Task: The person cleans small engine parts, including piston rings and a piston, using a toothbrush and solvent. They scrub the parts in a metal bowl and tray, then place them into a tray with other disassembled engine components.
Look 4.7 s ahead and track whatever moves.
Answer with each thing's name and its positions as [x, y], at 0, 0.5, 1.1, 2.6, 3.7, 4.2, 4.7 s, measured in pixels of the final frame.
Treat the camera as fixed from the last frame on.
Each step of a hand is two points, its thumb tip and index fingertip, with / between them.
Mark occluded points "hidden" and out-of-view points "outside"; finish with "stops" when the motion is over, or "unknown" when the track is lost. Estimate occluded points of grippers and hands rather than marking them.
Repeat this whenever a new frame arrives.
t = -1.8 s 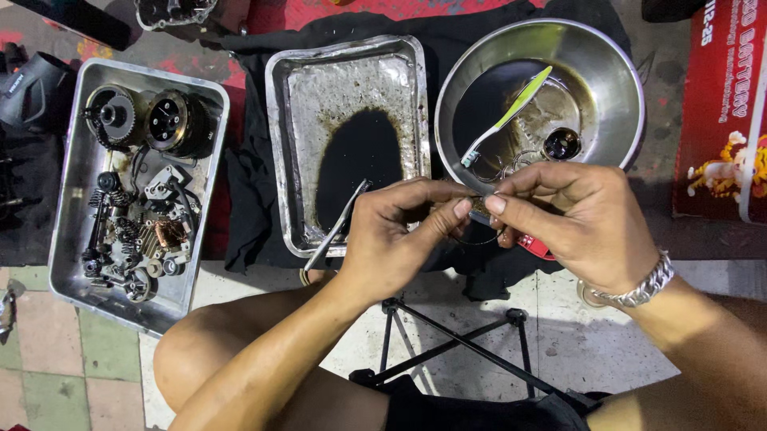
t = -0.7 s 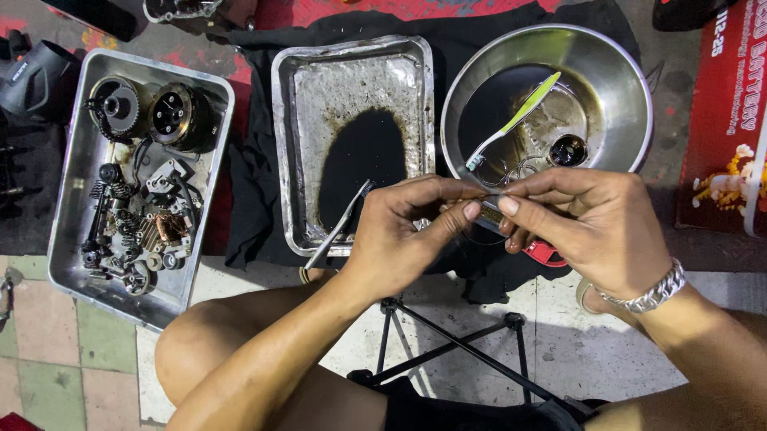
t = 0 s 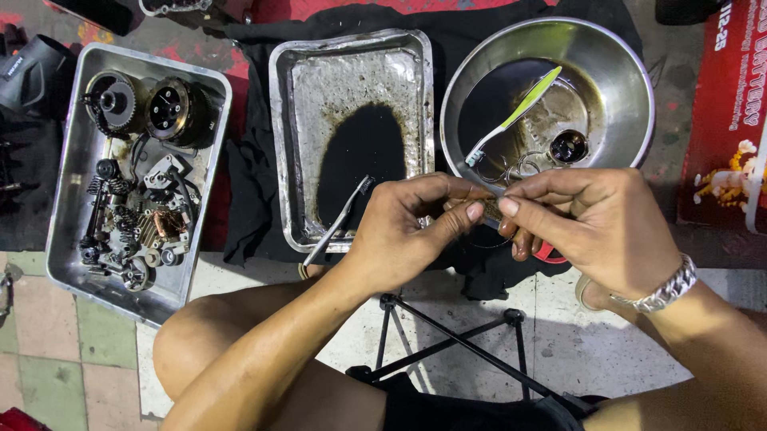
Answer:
thin dark piston ring: [487, 223] [484, 224] [484, 224] [487, 222] [489, 184] [484, 194] [485, 184]
left hand: [480, 215]/[487, 198] [477, 210]/[489, 196] [481, 217]/[483, 201] [481, 212]/[481, 200] [470, 177]/[470, 172] [472, 186]/[474, 175] [464, 171]/[467, 167]
right hand: [509, 208]/[505, 208] [508, 212]/[500, 207] [506, 216]/[496, 211] [505, 217]/[501, 209] [519, 193]/[510, 187] [516, 203]/[507, 193] [519, 187]/[509, 179]

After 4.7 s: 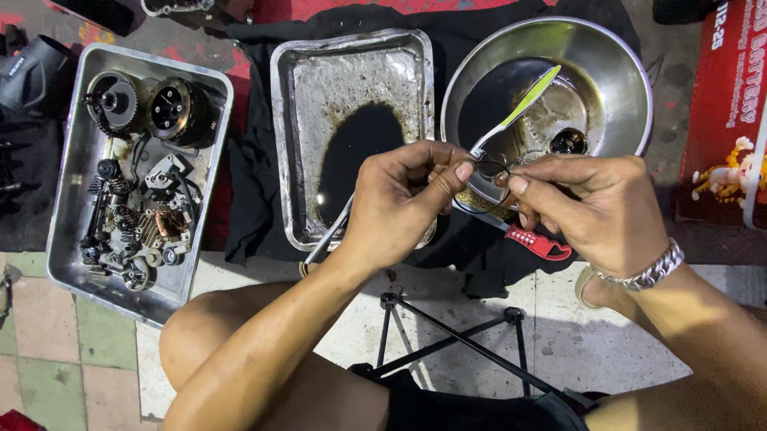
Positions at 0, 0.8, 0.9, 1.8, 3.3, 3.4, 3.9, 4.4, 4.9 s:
left hand: [467, 169]/[468, 165] [470, 175]/[475, 159] [475, 175]/[484, 160] [483, 185]/[491, 171] [468, 178]/[473, 171] [469, 182]/[473, 177] [477, 193]/[482, 188] stops
right hand: [520, 185]/[510, 177] [529, 180]/[518, 172] [524, 188]/[511, 182] [519, 193]/[513, 197] [528, 186]/[518, 181] [524, 189]/[517, 184] [517, 195]/[515, 199] stops

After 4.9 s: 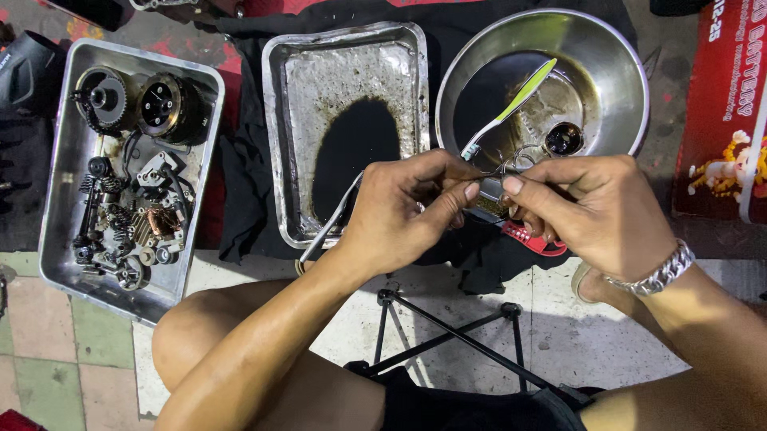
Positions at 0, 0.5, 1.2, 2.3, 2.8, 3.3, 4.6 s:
left hand: [475, 190]/[478, 183] [468, 180]/[471, 172] [465, 176]/[470, 167] [477, 200]/[482, 192] [476, 201]/[481, 195] [471, 192]/[476, 187] [455, 177]/[461, 167]
right hand: [517, 190]/[515, 197] [531, 174]/[512, 169] [533, 175]/[514, 163] [514, 189]/[514, 184] [508, 197]/[504, 188] [518, 184]/[515, 177] [530, 180]/[515, 177]

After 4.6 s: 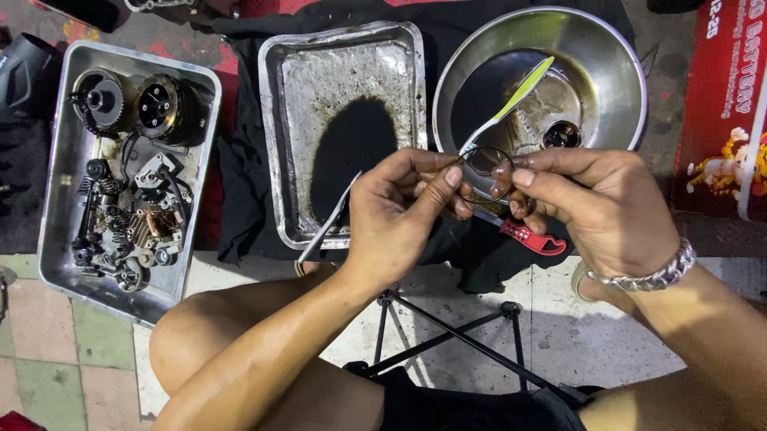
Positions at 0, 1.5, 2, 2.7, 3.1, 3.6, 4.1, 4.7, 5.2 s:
thin dark piston ring: [485, 174] [488, 176] [477, 192] [479, 166] [481, 164] [480, 166] [486, 170] [463, 181] [463, 195]
left hand: [453, 174]/[459, 165] [462, 182]/[463, 171] [474, 205]/[477, 199] [442, 167]/[448, 163] [446, 177]/[452, 169] [447, 174]/[450, 170] [450, 178]/[453, 175] [473, 207]/[462, 167] [469, 229]/[474, 196]
right hand: [527, 177]/[512, 174] [528, 178]/[511, 172] [496, 196]/[498, 190] [510, 191]/[498, 181] [518, 178]/[501, 163] [525, 176]/[505, 169] [523, 172]/[504, 173] [499, 195]/[498, 172] [501, 202]/[495, 180]

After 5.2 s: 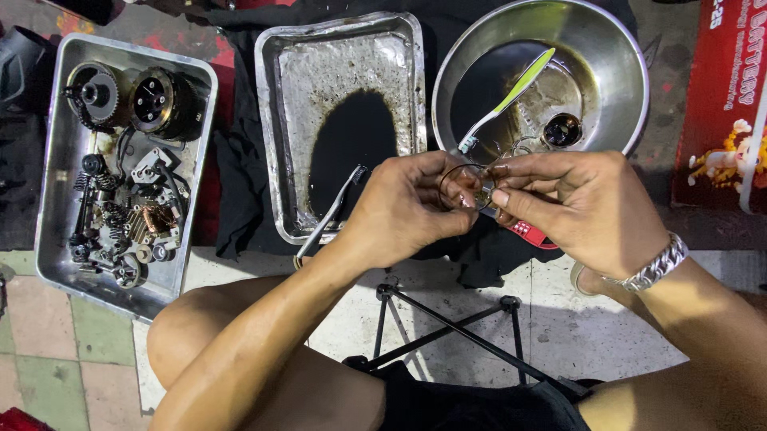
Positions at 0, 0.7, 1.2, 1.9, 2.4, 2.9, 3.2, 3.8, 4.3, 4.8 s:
thin dark piston ring: [466, 189] [480, 175] [454, 89] [474, 103] [450, 90] [422, 97] [449, 117] [467, 152] [482, 158] [479, 160]
small metal piston: [561, 131] [561, 131] [567, 126] [552, 131] [559, 126] [562, 129] [553, 136] [531, 185] [499, 175] [494, 174]
left hand: [472, 224]/[477, 190] [453, 184]/[459, 175] [446, 90]/[448, 84] [456, 94]/[458, 97] [438, 78]/[429, 68] [398, 98]/[399, 91] [425, 111]/[425, 99] [429, 171]/[426, 135] [436, 175]/[442, 148] [439, 172]/[442, 148]
right hand: [505, 196]/[498, 174] [512, 189]/[509, 168] [572, 149]/[580, 118] [540, 158]/[554, 111] [538, 148]/[563, 107] [529, 155]/[559, 107] [551, 158]/[544, 101] [539, 231]/[519, 141] [540, 181]/[489, 168] [525, 188]/[486, 174]

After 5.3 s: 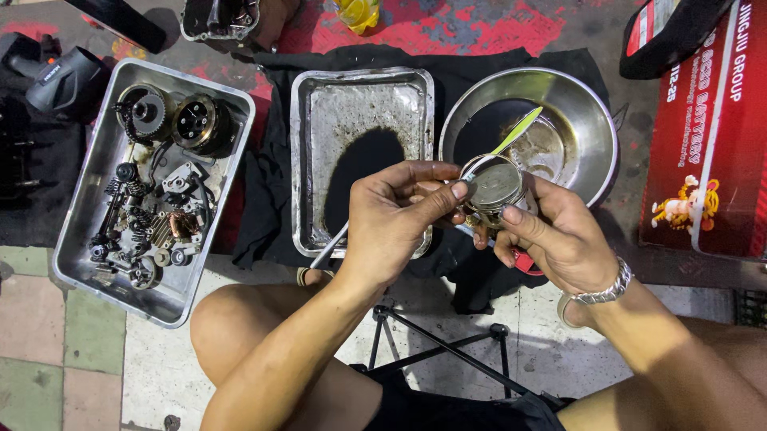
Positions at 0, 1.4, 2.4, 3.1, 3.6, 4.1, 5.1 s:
thin dark piston ring: [489, 182] [491, 204] [504, 245] [513, 217] [507, 222] [497, 211] [500, 201]
small metal piston: [497, 194] [509, 208] [516, 246] [521, 221] [520, 225] [508, 211] [505, 205]
left hand: [459, 189]/[460, 173] [472, 214]/[471, 191] [471, 233]/[481, 214] [478, 227]/[477, 182] [472, 226]/[479, 210] [467, 204]/[475, 194] [483, 234]/[480, 212]
right hand: [507, 210]/[484, 191] [521, 221]/[487, 199] [528, 271]/[492, 183] [552, 222]/[502, 185] [529, 247]/[503, 181] [514, 242]/[507, 180] [531, 201]/[498, 180]

